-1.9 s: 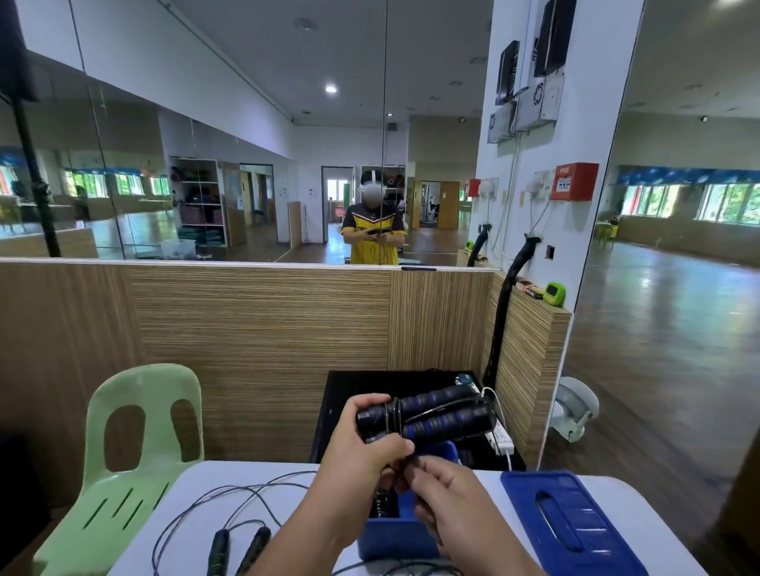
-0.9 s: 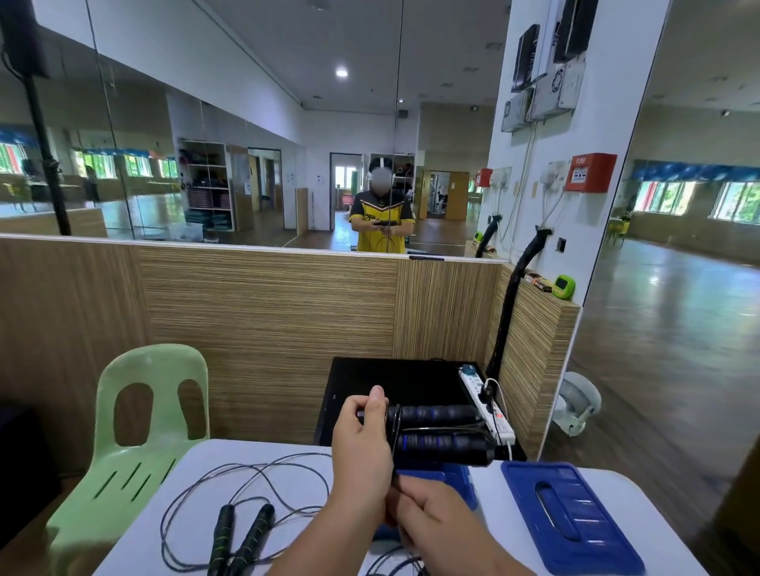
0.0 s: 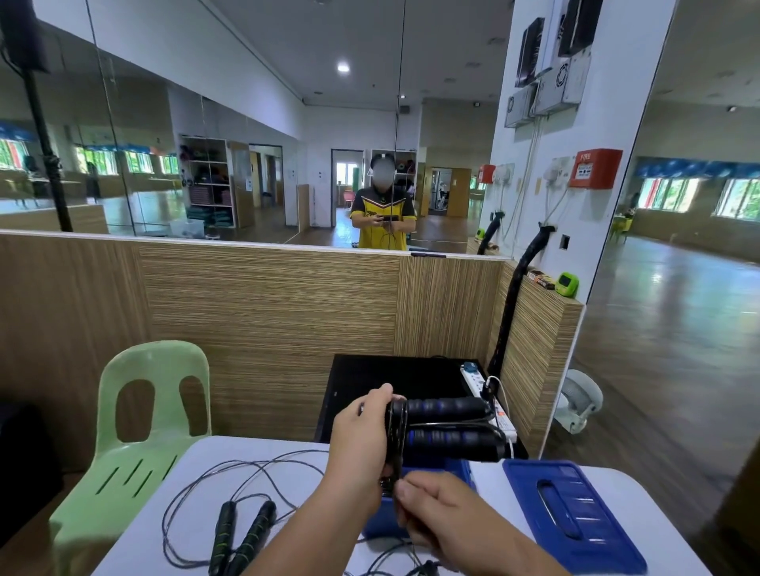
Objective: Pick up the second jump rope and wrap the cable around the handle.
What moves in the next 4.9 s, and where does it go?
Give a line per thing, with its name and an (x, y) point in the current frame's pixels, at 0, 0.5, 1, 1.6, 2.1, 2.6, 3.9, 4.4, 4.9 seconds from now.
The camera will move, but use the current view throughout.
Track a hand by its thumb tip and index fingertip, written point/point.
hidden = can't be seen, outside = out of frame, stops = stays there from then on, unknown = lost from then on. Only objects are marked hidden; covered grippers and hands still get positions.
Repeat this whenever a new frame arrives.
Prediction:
jump rope with black and blue handles: (430, 428) (428, 431) (426, 452) (420, 465) (416, 441) (414, 431) (407, 309) (384, 303) (401, 300)
left hand: (390, 385)/(407, 403) (377, 380)/(364, 412) (378, 402)/(369, 432) (382, 407)/(374, 445) (371, 392)/(369, 441) (412, 425)/(381, 419) (401, 292)/(372, 293) (377, 289)/(354, 297) (395, 285)/(367, 291)
right hand: (394, 481)/(405, 517) (392, 466)/(411, 503) (433, 430)/(455, 434) (418, 393)/(434, 419) (397, 473)/(396, 503) (410, 465)/(410, 491) (395, 481)/(392, 492) (450, 546)/(443, 545) (441, 548)/(440, 548)

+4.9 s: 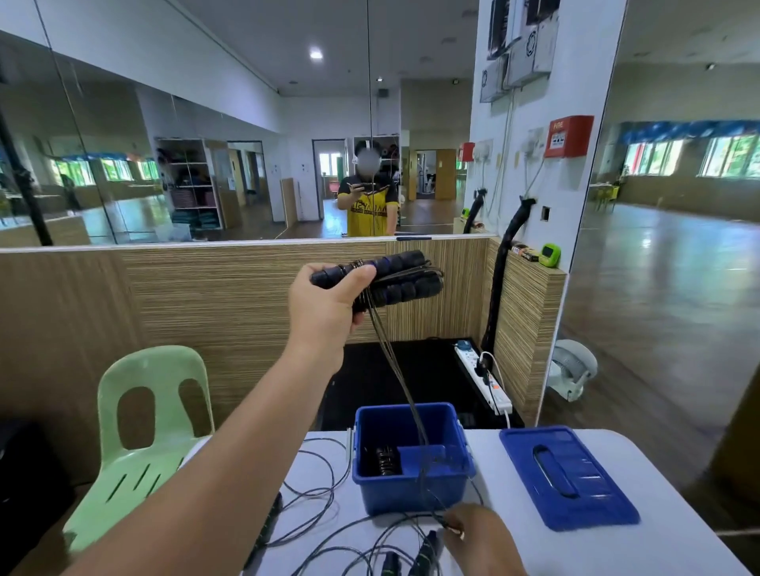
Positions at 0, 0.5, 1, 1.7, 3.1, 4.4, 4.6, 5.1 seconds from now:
jump rope with black and blue handles: (380, 283) (400, 313) (394, 330) (416, 384) (403, 389) (396, 428) (399, 421) (406, 422)
left hand: (367, 267)/(341, 276) (393, 299)/(364, 300) (384, 303)/(367, 316) (394, 347)/(383, 362) (380, 360)/(368, 383) (386, 393)/(370, 410) (378, 389)/(369, 408) (384, 414)/(393, 415)
right hand: (439, 516)/(438, 516) (404, 397)/(393, 387) (390, 393)/(384, 423) (439, 384)/(439, 398) (399, 442)/(401, 477) (415, 418)/(411, 436) (409, 432)/(399, 461) (421, 422)/(419, 427)

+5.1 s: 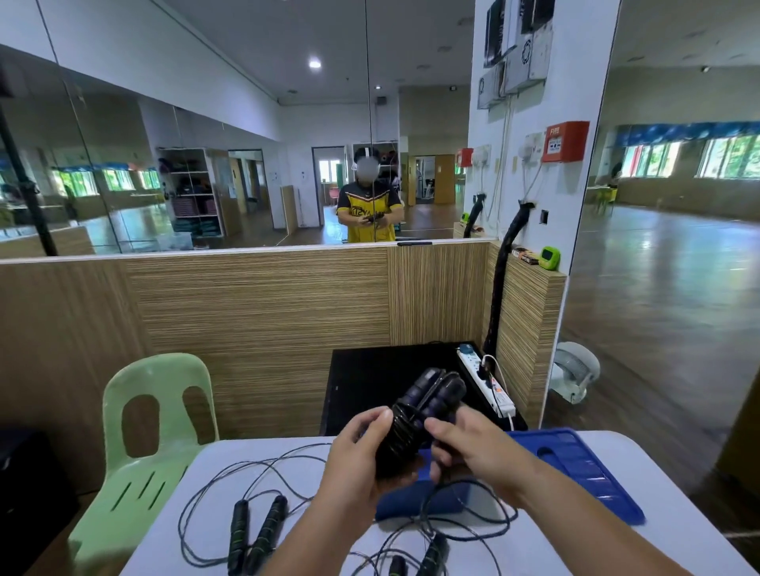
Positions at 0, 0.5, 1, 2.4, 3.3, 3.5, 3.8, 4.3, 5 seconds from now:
jump rope with black and blue handles: (411, 423) (396, 419) (377, 401) (354, 388) (306, 336) (298, 321) (303, 317) (370, 347) (399, 404)
left hand: (390, 416)/(399, 416) (410, 400)/(409, 414) (387, 380)/(389, 395) (367, 374)/(365, 380) (317, 316)/(319, 327) (309, 303)/(308, 312) (316, 299)/(314, 308) (388, 335)/(383, 340) (388, 368)/(396, 386)
right hand: (426, 423)/(424, 428) (421, 439)/(419, 428) (425, 427)/(435, 416) (443, 370)/(435, 385) (457, 425)/(445, 423) (458, 444)/(480, 465) (455, 472)/(459, 409) (393, 399)/(386, 400) (419, 428)/(445, 466)

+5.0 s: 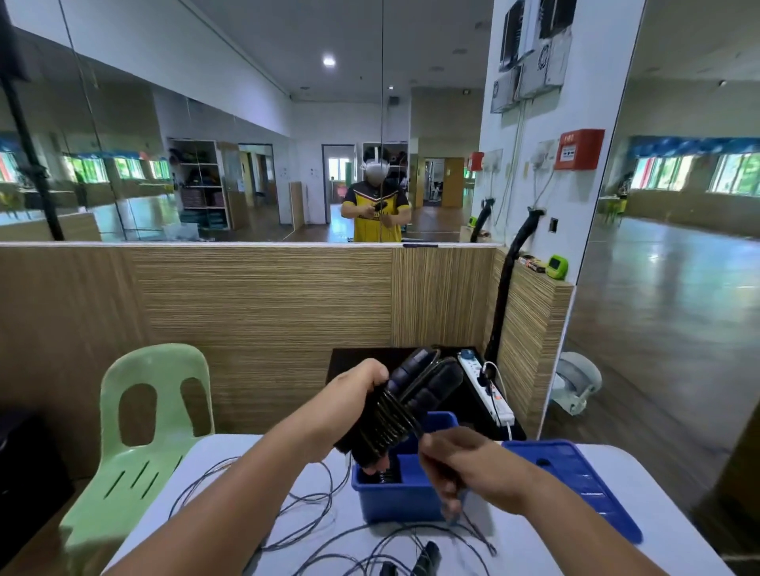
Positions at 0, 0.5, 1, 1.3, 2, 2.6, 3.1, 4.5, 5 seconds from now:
jump rope with black and blue handles: (398, 410) (412, 430) (422, 486) (412, 466) (395, 440) (410, 440) (410, 417) (415, 474) (427, 487)
left hand: (388, 373)/(396, 392) (405, 392)/(407, 415) (433, 459)/(400, 443) (419, 439)/(389, 432) (393, 405)/(369, 415) (407, 405)/(395, 420) (406, 382)/(404, 396) (423, 449)/(454, 433) (436, 517)/(462, 459)
right hand: (417, 436)/(442, 476) (422, 462)/(458, 483) (428, 454)/(443, 442) (415, 411)/(430, 429) (412, 443)/(407, 460) (426, 458)/(421, 486) (433, 472)/(431, 506) (431, 386)/(447, 416) (440, 407)/(450, 431)

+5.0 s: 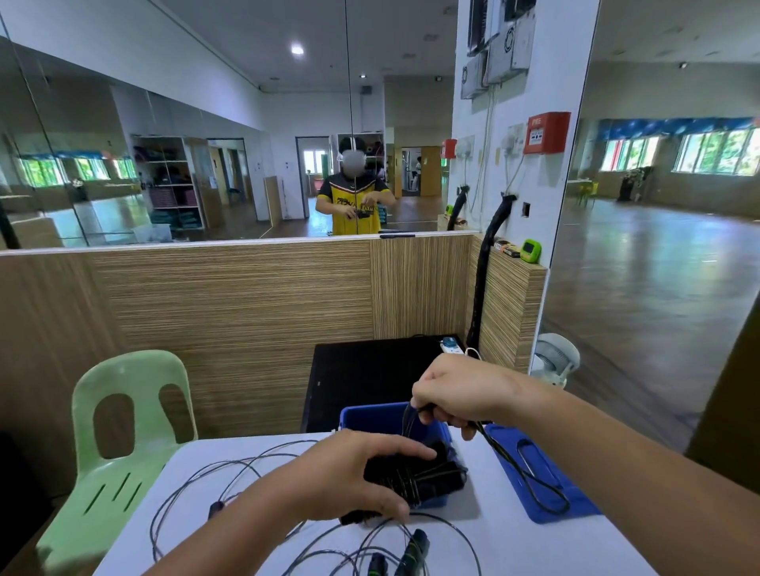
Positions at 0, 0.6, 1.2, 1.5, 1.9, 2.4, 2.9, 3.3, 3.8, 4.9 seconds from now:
jump rope with black and blue handles: (404, 480) (397, 463) (398, 460) (386, 435) (377, 412) (394, 419) (410, 451) (408, 449) (398, 440) (393, 446)
left hand: (414, 509)/(438, 449) (397, 491)/(417, 439) (412, 492)/(435, 430) (403, 460)/(414, 406) (387, 427)/(398, 369) (404, 434)/(419, 380) (419, 480)/(445, 420) (399, 441)/(428, 420) (406, 440)/(415, 417) (403, 445)/(407, 412)
right hand: (415, 398)/(425, 422) (414, 385)/(419, 412) (414, 380)/(413, 405) (397, 387)/(400, 415) (411, 427)/(406, 468) (418, 451)/(419, 477) (424, 414)/(426, 416) (408, 388)/(431, 401) (406, 398)/(402, 397) (403, 446)/(407, 447)

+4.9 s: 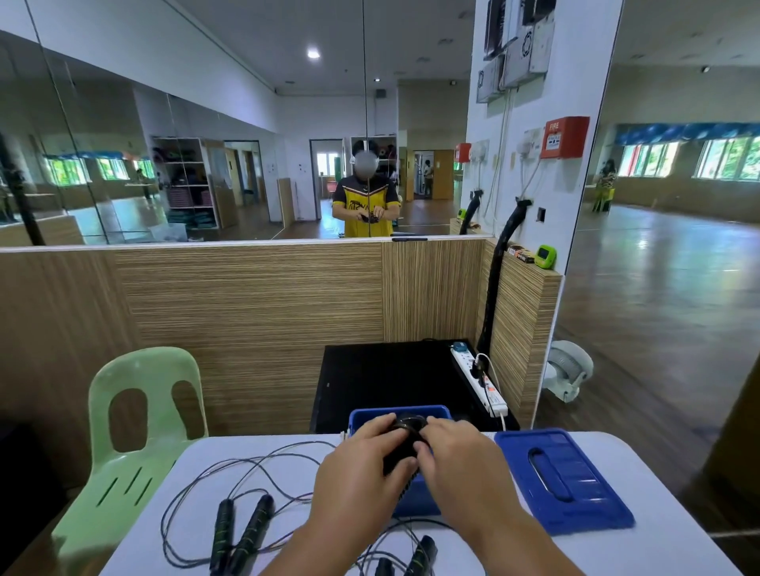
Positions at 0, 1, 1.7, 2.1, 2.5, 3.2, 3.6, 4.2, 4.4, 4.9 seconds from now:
jump rope with black and blue handles: (404, 451) (414, 467) (418, 470) (417, 467) (420, 465) (460, 471) (475, 482) (489, 480) (488, 479) (469, 466)
left hand: (414, 451)/(418, 417) (427, 467)/(427, 429) (428, 472)/(424, 414) (442, 470)/(429, 412) (433, 474)/(425, 415) (469, 463)/(440, 426) (451, 468)/(452, 458) (426, 452)/(425, 455) (410, 445)/(413, 450) (376, 461)/(398, 481)
right hand: (414, 452)/(418, 453) (427, 465)/(440, 474) (429, 447)/(440, 454) (424, 424)/(420, 443) (445, 425)/(421, 422) (463, 464)/(452, 463) (481, 469)/(470, 461) (492, 464)/(480, 458) (490, 462)/(479, 459) (473, 452)/(461, 452)

